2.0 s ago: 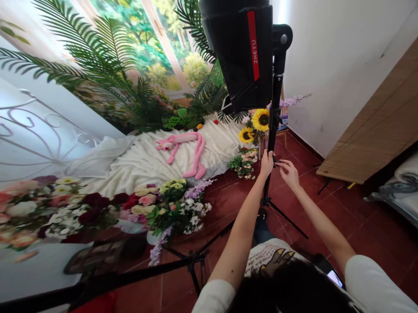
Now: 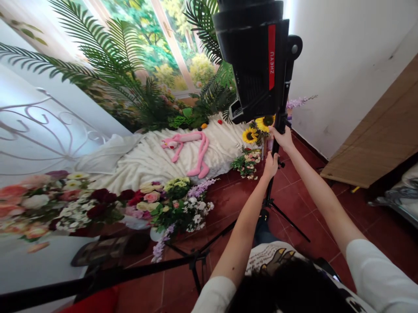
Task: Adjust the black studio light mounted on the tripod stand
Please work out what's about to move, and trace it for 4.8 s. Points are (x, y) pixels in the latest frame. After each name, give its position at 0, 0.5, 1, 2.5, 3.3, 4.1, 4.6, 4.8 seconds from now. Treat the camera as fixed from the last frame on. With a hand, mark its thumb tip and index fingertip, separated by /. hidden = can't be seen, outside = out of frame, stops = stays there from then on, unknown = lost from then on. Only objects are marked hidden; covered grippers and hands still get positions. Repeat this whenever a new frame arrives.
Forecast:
black studio light with red stripe on tripod stand: (281, 115) (279, 122) (277, 131) (277, 135) stops
right hand: (268, 126)/(271, 131) (268, 137)/(271, 135) (267, 146)/(271, 143) (282, 164)/(283, 163) (281, 169)/(284, 168) (284, 159)/(284, 168) (285, 160)/(284, 171) (280, 162)/(283, 170)

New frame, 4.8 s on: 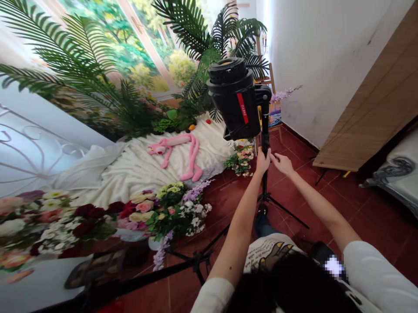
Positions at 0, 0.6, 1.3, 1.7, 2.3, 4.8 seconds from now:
black studio light with red stripe on tripod stand: (265, 129) (265, 129) (265, 129) (265, 127) (265, 126) (240, 194)
right hand: (270, 155)/(275, 163) (272, 151)/(277, 161) (271, 158)/(274, 157) (271, 158)/(274, 158) (271, 157)/(274, 158) (158, 227)/(168, 229)

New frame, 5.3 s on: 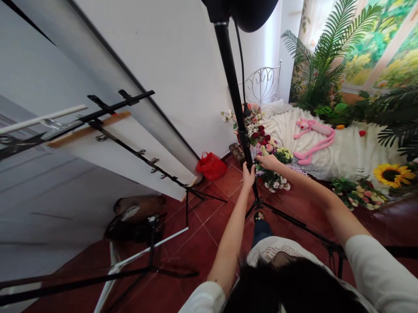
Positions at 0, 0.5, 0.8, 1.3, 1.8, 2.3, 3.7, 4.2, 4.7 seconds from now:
right hand: (261, 165)/(255, 159) (260, 164)/(254, 159) (260, 164)/(252, 158) (259, 163)/(252, 159) (257, 162)/(255, 159) (256, 163)/(249, 159) (260, 164)/(253, 159) (265, 172)/(257, 161) (268, 182)/(265, 175)

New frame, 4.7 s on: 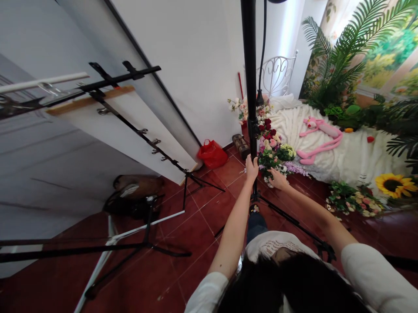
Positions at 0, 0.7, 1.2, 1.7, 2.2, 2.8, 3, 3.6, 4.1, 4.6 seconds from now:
black studio light with round reflector on tripod stand: (253, 128) (253, 129) (253, 142) (254, 147) stops
right hand: (270, 177)/(267, 170) (244, 138)/(249, 133) (246, 149)/(252, 139) (251, 159)/(254, 149) (262, 160)/(257, 151) (261, 151)/(259, 148) (263, 152)/(260, 151) (256, 151)/(259, 151) (260, 151)/(260, 153) (315, 208)/(313, 207)

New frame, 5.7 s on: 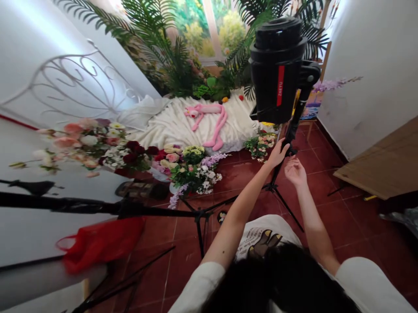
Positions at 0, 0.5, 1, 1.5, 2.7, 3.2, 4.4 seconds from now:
black studio light with red stripe on tripod stand: (298, 115) (298, 117) (298, 117) (298, 117) (302, 100) (308, 87) (309, 86)
left hand: (288, 143)/(288, 138) (289, 143)/(288, 140) (290, 143)/(288, 140) (290, 143)/(288, 140) (292, 134)/(290, 132) (295, 122)/(295, 122) (297, 121)/(297, 119)
right hand: (293, 159)/(295, 157) (294, 151)/(299, 154) (295, 151)/(297, 151) (295, 155)/(294, 154) (282, 153)/(285, 148) (282, 152)/(285, 148) (297, 150)/(292, 161)

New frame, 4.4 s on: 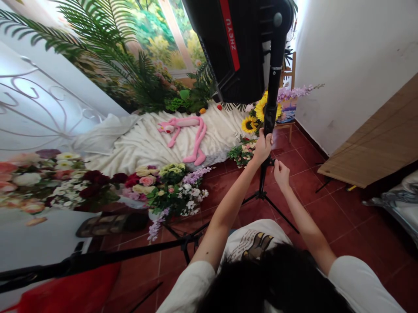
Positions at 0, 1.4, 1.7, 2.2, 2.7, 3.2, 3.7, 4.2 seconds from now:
black studio light with red stripe on tripod stand: (271, 104) (271, 110) (271, 112) (243, 185) stops
black studio light with round reflector on tripod stand: (78, 263) (78, 263) (78, 263) (78, 263) (78, 263) (78, 263) (8, 277) (15, 274)
left hand: (270, 134)/(271, 130) (266, 154)/(265, 148) (252, 157)/(254, 154) (235, 190)/(237, 190) (191, 222)/(199, 217) (87, 282)/(94, 274) (63, 271)/(55, 274) (68, 266)/(59, 269)
right hand: (276, 160)/(274, 171) (271, 165)/(276, 161) (271, 164)/(275, 162) (273, 160)/(275, 166) (202, 204)/(213, 200) (110, 257)/(127, 247) (53, 253)/(81, 247) (75, 248)/(76, 248)

